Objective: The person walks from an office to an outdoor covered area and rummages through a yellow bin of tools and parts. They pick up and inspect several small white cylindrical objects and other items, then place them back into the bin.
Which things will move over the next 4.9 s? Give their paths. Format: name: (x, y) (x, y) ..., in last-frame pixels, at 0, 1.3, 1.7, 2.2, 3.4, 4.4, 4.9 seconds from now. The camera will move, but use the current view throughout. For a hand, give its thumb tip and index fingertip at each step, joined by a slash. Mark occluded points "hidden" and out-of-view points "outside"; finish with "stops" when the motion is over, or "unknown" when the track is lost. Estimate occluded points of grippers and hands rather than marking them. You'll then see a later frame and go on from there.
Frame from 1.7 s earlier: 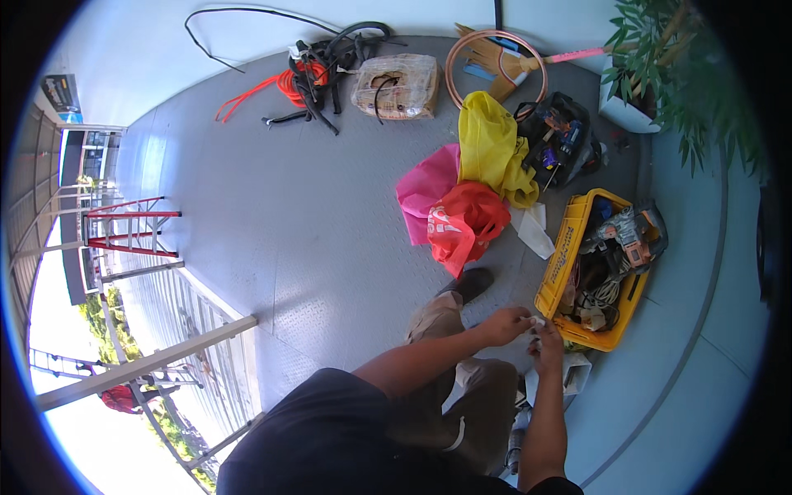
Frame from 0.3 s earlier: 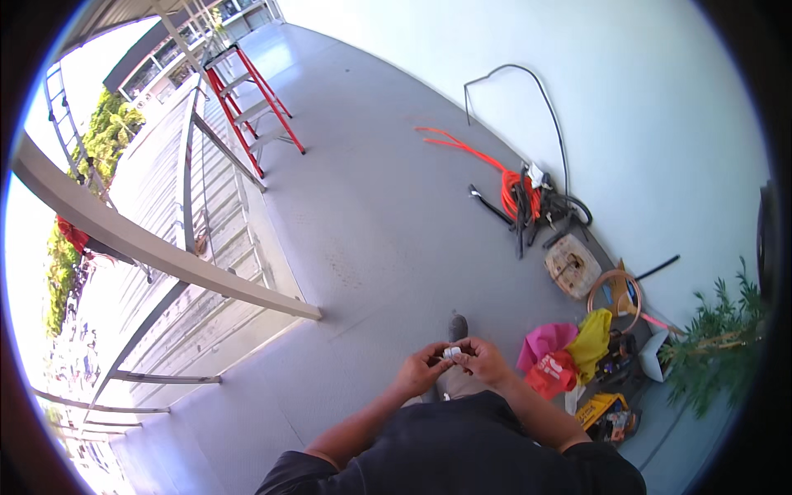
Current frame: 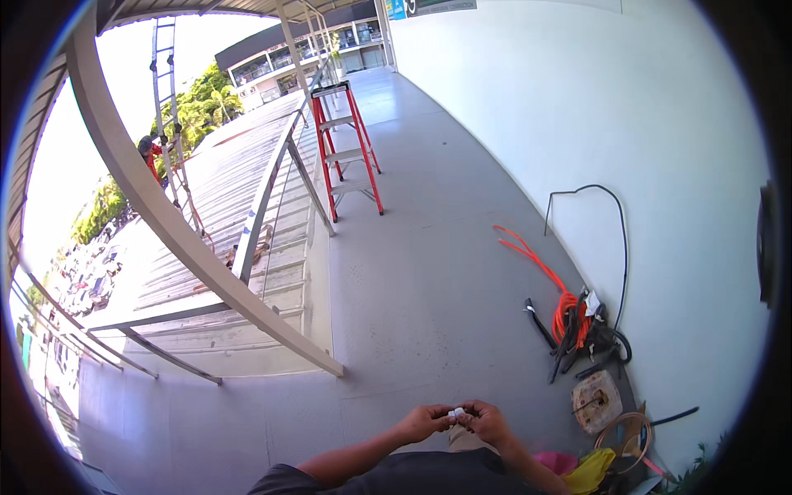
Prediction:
small white pipe fittings: (457, 413) (390, 185) (380, 164) (394, 154) (457, 181) (519, 255) (538, 345)
left hand: (455, 416)/(457, 412) (391, 189)/(386, 186) (383, 166)/(378, 165) (395, 153)/(392, 151) (453, 179)/(459, 183) (516, 250)/(522, 259) (540, 337)/(545, 349)
right hand: (459, 411)/(457, 407) (396, 185)/(393, 186) (394, 163)/(393, 166) (395, 148)/(396, 160) (455, 179)/(453, 186) (515, 257)/(508, 254) (527, 363)/(529, 350)

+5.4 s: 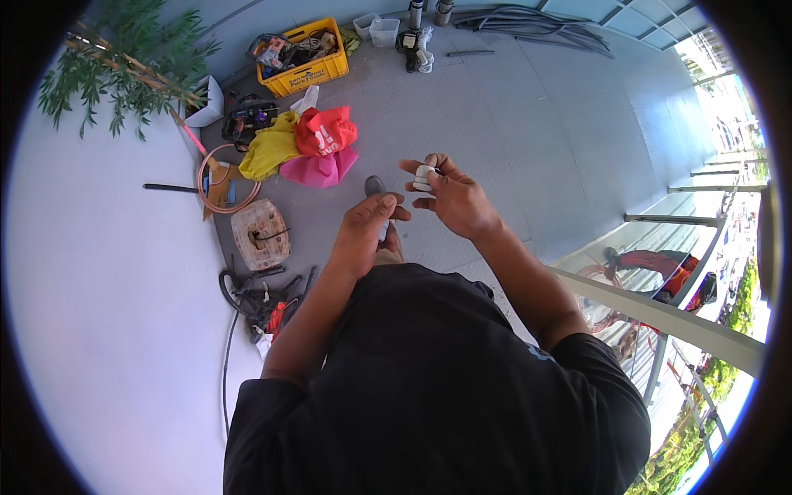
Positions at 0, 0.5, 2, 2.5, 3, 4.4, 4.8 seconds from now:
small white pipe fittings: (424, 178) (419, 80) (383, 53) (381, 50) (376, 48) (374, 41) (375, 42)
white plastic tub of small tools: (385, 31) (385, 31) (385, 31) (385, 31) (385, 31) (397, 50) (396, 53)
small yellow packet: hidden hidden (382, 36) (399, 24) (371, 43) stops
left hand: (388, 197)/(402, 204) (417, 83)/(418, 78) (382, 49)/(384, 55) (383, 48)/(382, 50) (372, 45)/(377, 50) stops
right hand: (433, 173)/(427, 168) (422, 77)/(429, 82) (392, 36)/(390, 36) (403, 31)/(404, 32) (393, 38)/(391, 40) (386, 54)/(388, 57) (388, 61)/(390, 63)

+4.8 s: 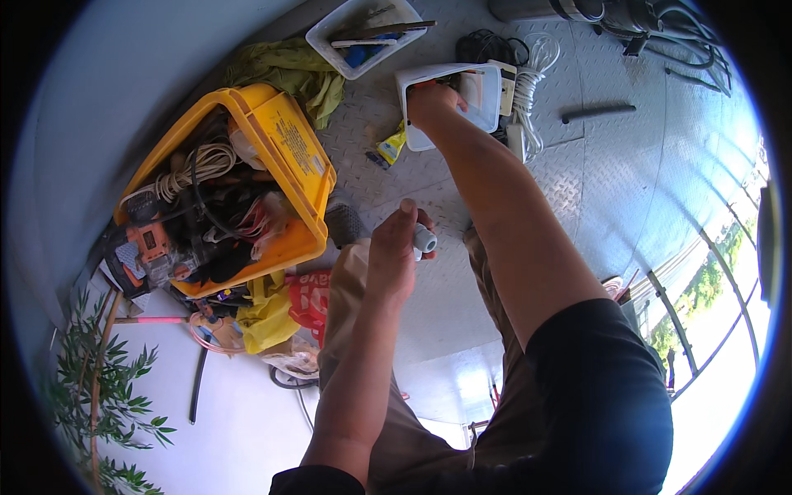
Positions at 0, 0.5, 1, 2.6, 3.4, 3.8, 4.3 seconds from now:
small white pipe fittings: (424, 240) (425, 238) (433, 234) (439, 181) hidden hidden hidden
left hand: (404, 202)/(424, 227) (406, 201)/(426, 226) (413, 195)/(432, 220) (438, 204)/(406, 192) (428, 210)/(423, 199) (414, 204)/(404, 191) (417, 205)/(410, 192)
right hand: (425, 113)/(426, 105) (417, 102)/(424, 90) (423, 98)/(428, 93) (432, 197)/(429, 171) (458, 133)/(444, 142) stops

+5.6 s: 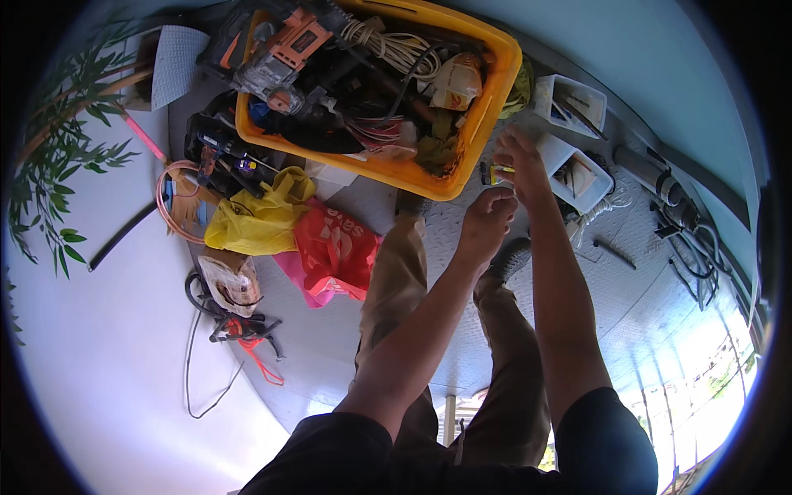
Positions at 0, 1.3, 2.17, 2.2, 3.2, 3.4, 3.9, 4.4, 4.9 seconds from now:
orange and grey rotary hammer drill: (278, 52) (273, 64) (294, 246) (294, 241) (298, 221) stops
yellow plastic bin: (377, 93) (391, 74) (377, 69) (377, 70) (380, 75) (382, 77) (380, 78) (379, 81) (381, 86)
coiled white extension cord: (390, 47) (390, 47) (390, 47) (390, 47) (390, 47) (348, 21) (322, 102) (360, 23) (387, 37)
left hand: (512, 201)/(512, 195) (261, 82)/(233, 64) (285, 259)/(280, 253) (287, 258)/(283, 253) (331, 123)/(318, 123) (325, 122)/(314, 125) (324, 128)/(312, 135) (321, 126)/(315, 126) (313, 116)/(310, 96)
right hand: (506, 135)/(503, 135) (513, 92)/(505, 97) (492, 80)/(495, 77) (491, 82)/(494, 79) (461, 64)/(488, 30) (393, 55)/(401, 32) (361, 140)/(361, 128) (408, 47)/(409, 27) (363, 131)/(379, 114)

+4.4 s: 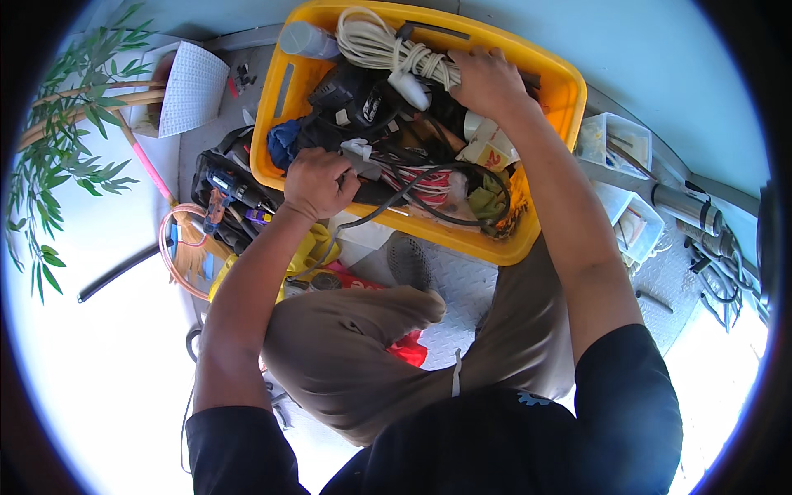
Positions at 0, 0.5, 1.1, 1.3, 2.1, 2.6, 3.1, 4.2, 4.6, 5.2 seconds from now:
yellow plastic bin: (415, 127) (417, 135) (411, 149) (415, 144) (423, 113) (425, 116) (420, 132) (421, 135) (422, 130) (412, 123)
coiled white extension cord: (398, 54) (426, 71) stops
red and white wire coil: (418, 183) (423, 183) (432, 124) (429, 143) (441, 187) stops
small green cloth: (488, 198) (488, 198) (488, 198) (488, 198) (488, 198) (485, 205) (483, 212) (357, 179) (421, 192) (413, 191)
dark blue-grey cloth: (285, 142) (285, 142) (285, 142) (285, 142) (285, 142) (285, 142) (285, 142) (285, 142) (285, 142) (312, 120)
left hand: (352, 174)/(344, 174) (342, 161)/(340, 136) (331, 149)/(325, 123) (330, 149)/(327, 125) (307, 145)/(309, 135) (311, 142)/(309, 131) (466, 210)/(490, 196) (319, 178)/(333, 143) (389, 188)/(424, 157) (337, 113)/(327, 92)
right hand: (454, 83)/(453, 61) (399, 184)/(415, 165) (407, 116)/(422, 121) (397, 135)/(412, 139) (528, 122)/(532, 88) (520, 117)/(529, 85) (543, 119)/(545, 85) (542, 113)/(548, 86) (540, 115)/(546, 88) (545, 110)/(549, 84)

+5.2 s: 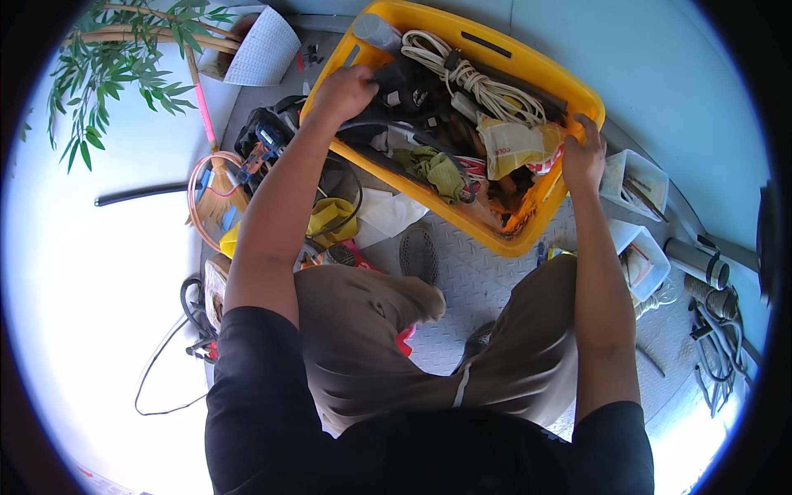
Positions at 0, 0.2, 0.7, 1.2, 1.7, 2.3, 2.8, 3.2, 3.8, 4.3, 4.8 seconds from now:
yellow plastic bin: (452, 126) (452, 126) (452, 127) (451, 122) (453, 121) (454, 122) (458, 123) (456, 124) (454, 124) (453, 121) (464, 107)
coiled white extension cord: (470, 78) (470, 78) (470, 78) (470, 78) (470, 78) (470, 78) (470, 78) (470, 78) (465, 91) (497, 97) (498, 92)
small green cloth: (436, 171) (436, 171) (436, 171) (455, 171) (484, 171) hidden hidden hidden hidden hidden hidden
dark blue-grey cloth: (366, 99) (358, 116) (429, 127) (450, 183) (447, 161) (501, 205) stops
white and yellow plastic bag: (520, 146) (520, 146) (520, 146) (520, 146) (520, 146) (537, 153) (508, 174) (491, 154) stops
left hand: (389, 99)/(385, 81) (359, 107)/(350, 92) (404, 144)/(399, 122) (443, 184)/(446, 161) (433, 174)/(471, 129) (532, 167)/(551, 142) (474, 185)/(486, 186) (490, 176)/(498, 178) (465, 107)/(477, 89) (491, 135)/(503, 105) (290, 275)/(277, 247)

